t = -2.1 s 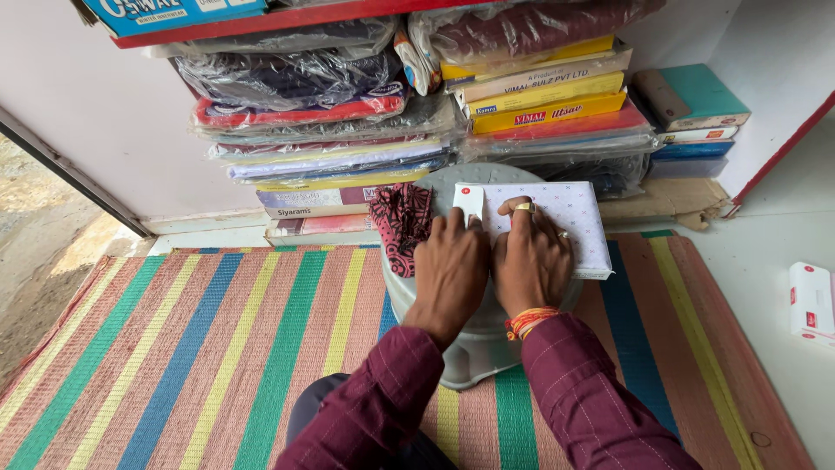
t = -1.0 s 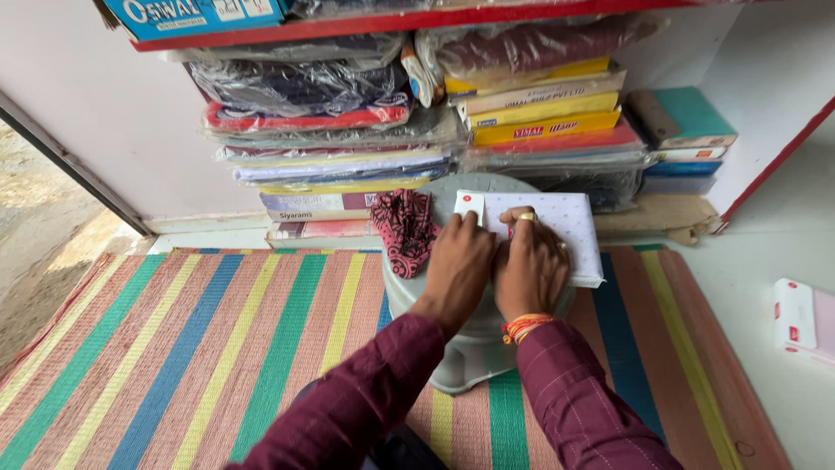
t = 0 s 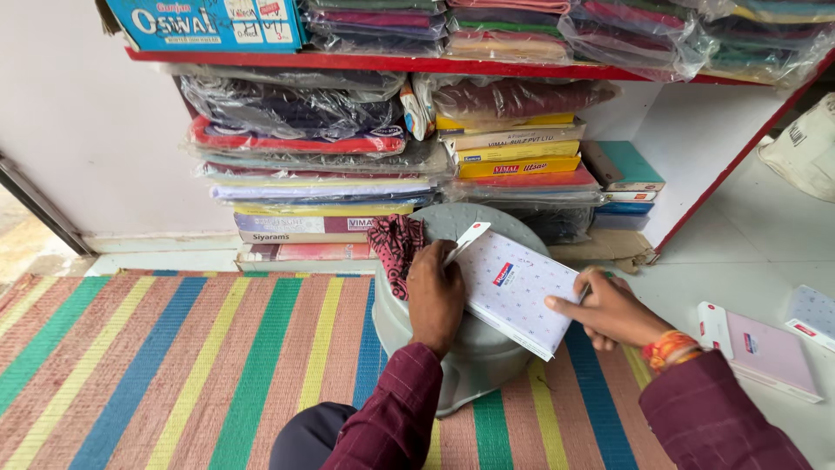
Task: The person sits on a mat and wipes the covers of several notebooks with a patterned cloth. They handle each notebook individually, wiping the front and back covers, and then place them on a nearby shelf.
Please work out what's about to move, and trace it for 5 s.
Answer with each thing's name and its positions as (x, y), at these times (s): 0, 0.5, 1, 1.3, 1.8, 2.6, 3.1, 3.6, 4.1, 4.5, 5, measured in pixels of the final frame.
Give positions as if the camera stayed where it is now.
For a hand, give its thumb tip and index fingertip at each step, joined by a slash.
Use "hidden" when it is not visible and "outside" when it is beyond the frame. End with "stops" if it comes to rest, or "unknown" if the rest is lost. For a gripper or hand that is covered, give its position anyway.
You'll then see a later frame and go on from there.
white dotted notebook-like pack: (517, 290) (521, 308) (520, 318) (513, 305) (504, 292) stops
left hand: (452, 263)/(453, 247) (451, 260)/(448, 244) (466, 267)/(452, 240) (463, 255)/(463, 239) (474, 240)/(482, 232) (472, 253)/(480, 253) (477, 266)/(479, 265) (482, 250)/(489, 240) (483, 254)/(493, 249) (480, 258)/(485, 258) (486, 243)/(495, 246)
right hand: (553, 305)/(579, 296) (549, 313)/(573, 305) (497, 268)/(491, 245) (504, 253)/(503, 244) (521, 242)/(516, 231) (515, 248)/(510, 249) (510, 248)/(507, 243) (513, 252)/(510, 226) (516, 250)/(521, 219) stops

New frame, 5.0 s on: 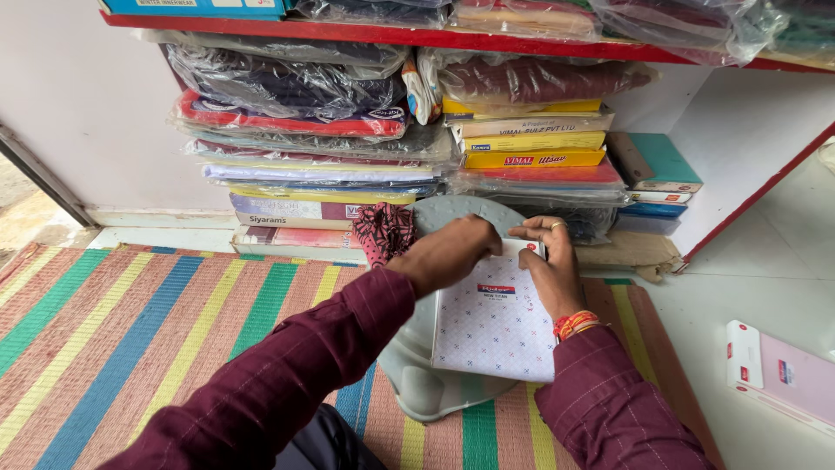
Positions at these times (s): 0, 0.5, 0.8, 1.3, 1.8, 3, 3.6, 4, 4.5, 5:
left hand: (483, 249)/(493, 252) (486, 252)/(496, 255) (477, 263)/(480, 264) (479, 272)/(478, 275) (476, 267)/(485, 265) (472, 257)/(475, 255) (478, 250)/(485, 248) (483, 258)/(480, 255) (473, 259)/(483, 252) (468, 269)/(447, 221)
right hand: (522, 255)/(528, 226) (526, 255)/(530, 227) (526, 254)/(530, 227) (523, 253)/(529, 227) (512, 259)/(526, 228) (509, 258)/(521, 228) (509, 259)/(519, 225) (513, 257)/(522, 225) (511, 257)/(521, 227) (496, 252)/(494, 243)

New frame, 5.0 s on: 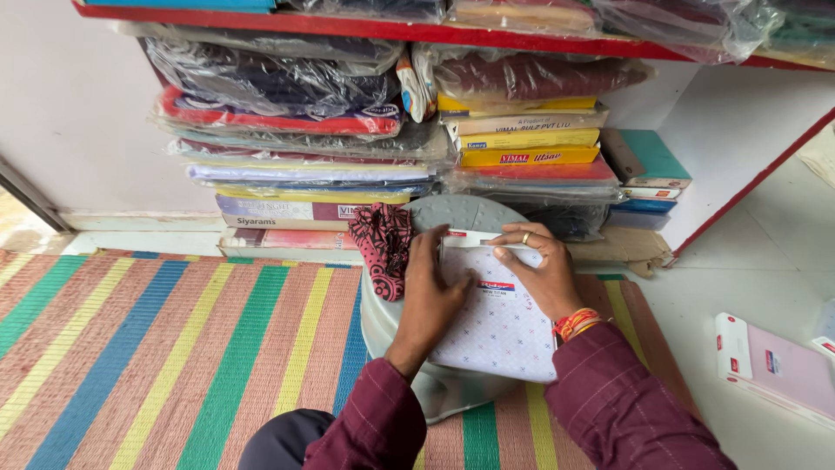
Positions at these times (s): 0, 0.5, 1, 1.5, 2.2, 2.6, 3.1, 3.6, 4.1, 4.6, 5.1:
left hand: (471, 273)/(448, 224) (456, 273)/(434, 230) (452, 274)/(430, 237) (453, 275)/(435, 245) (456, 278)/(468, 245) (474, 251)/(481, 247) (469, 246)/(469, 238) (467, 240)/(471, 234) (471, 242)/(476, 237) (472, 227)/(476, 224) (474, 247)/(482, 243)
right hand: (498, 253)/(495, 244) (490, 253)/(489, 247) (501, 261)/(487, 249) (507, 264)/(488, 253) (506, 265)/(497, 258) (528, 290)/(567, 262) (481, 309)/(537, 267) (440, 312)/(512, 256) (444, 309)/(512, 261) (437, 307)/(502, 261) (437, 307)/(502, 267)

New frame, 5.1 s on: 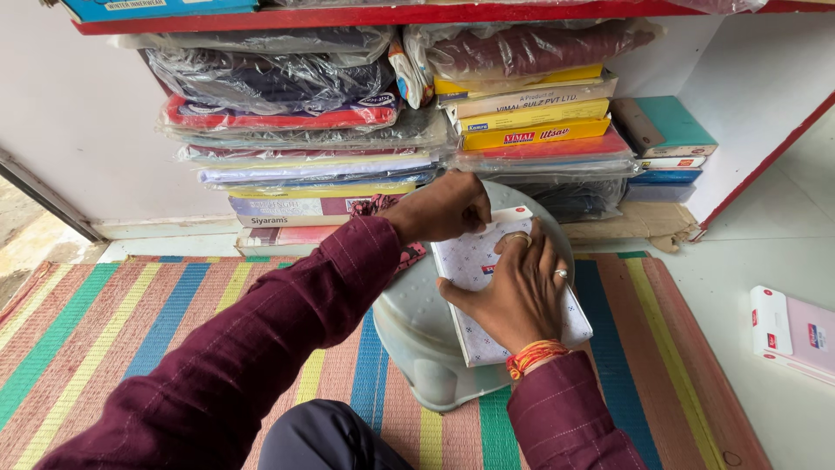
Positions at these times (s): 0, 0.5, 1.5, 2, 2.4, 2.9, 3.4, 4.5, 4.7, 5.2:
left hand: (478, 229)/(486, 225) (477, 232)/(483, 231) (479, 230)/(484, 233) (482, 252)/(487, 248) (477, 242)/(480, 234) (484, 252)/(491, 249) (484, 238)/(488, 235) (471, 233)/(472, 234) (470, 244)/(471, 232) (468, 242)/(462, 232)
right hand: (441, 291)/(506, 248) (444, 294)/(517, 241) (448, 290)/(520, 242) (441, 294)/(528, 236) (445, 295)/(525, 231) (445, 296)/(529, 231) (445, 294)/(522, 236) (444, 293)/(524, 233) (443, 289)/(523, 232) (484, 261)/(516, 238)

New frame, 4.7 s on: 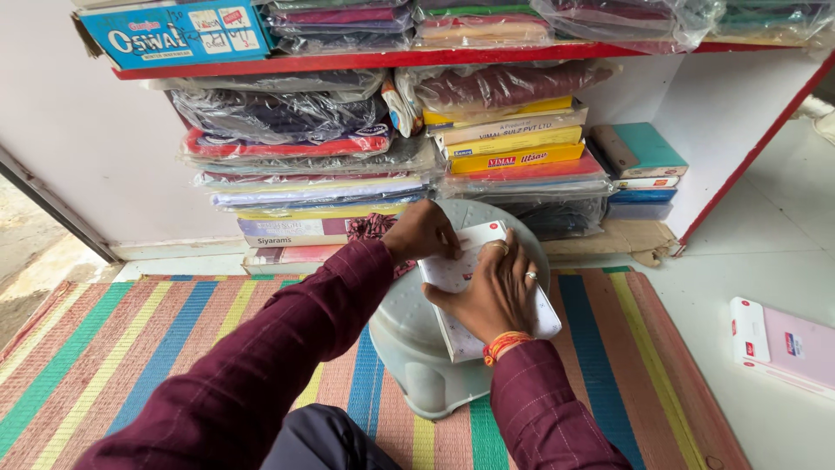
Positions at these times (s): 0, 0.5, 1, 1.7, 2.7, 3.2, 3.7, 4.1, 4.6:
white dotted notebook-like pack: (487, 290) (483, 291) (486, 287) (488, 292) (466, 300) stops
left hand: (453, 255)/(455, 244) (451, 253)/(447, 244) (455, 252)/(434, 234) (459, 257)/(434, 235) (439, 254)/(424, 242) (401, 215)/(418, 221) (392, 213)/(413, 221) (442, 255)/(421, 229) (437, 255)/(422, 229)
right hand: (427, 293)/(498, 242) (464, 268)/(491, 247) (467, 244)/(505, 227) (476, 246)/(513, 224) (465, 237)/(498, 214) (494, 227)/(485, 220) (471, 237)/(473, 229) (469, 242)/(477, 231) (460, 254)/(476, 230)

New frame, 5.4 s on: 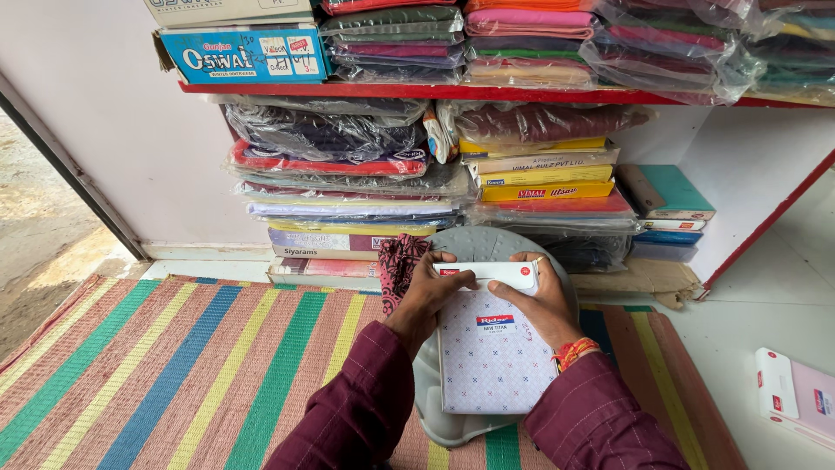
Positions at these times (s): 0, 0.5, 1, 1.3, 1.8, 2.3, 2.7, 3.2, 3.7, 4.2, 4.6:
white dotted notebook-like pack: (497, 336) (497, 336) (498, 335) (499, 335) (496, 335) (497, 335) (497, 334) (498, 331) (501, 332) (497, 315) (507, 325)
pink and black patterned cloth: (401, 269) (401, 269) (401, 269) (401, 269) (401, 269) (401, 269) (401, 269) (401, 269) (401, 269) (410, 266) (508, 274)
left hand: (471, 278)/(450, 260) (473, 282)/(447, 264) (473, 279)/(443, 261) (474, 283)/(454, 271) (473, 277)/(443, 264) (478, 288)/(454, 273) (478, 286)/(455, 270) (486, 288)/(449, 256) (475, 273)/(433, 240) (403, 252)/(413, 251) (510, 276)/(491, 234)
right hand: (492, 284)/(511, 262) (493, 286)/(513, 261) (494, 287)/(513, 262) (495, 286)/(515, 261) (495, 286)/(515, 261) (496, 285)/(515, 261) (497, 285)/(516, 257) (500, 282)/(516, 258) (502, 279)/(517, 254) (534, 266)/(540, 254) (541, 267)/(543, 258)

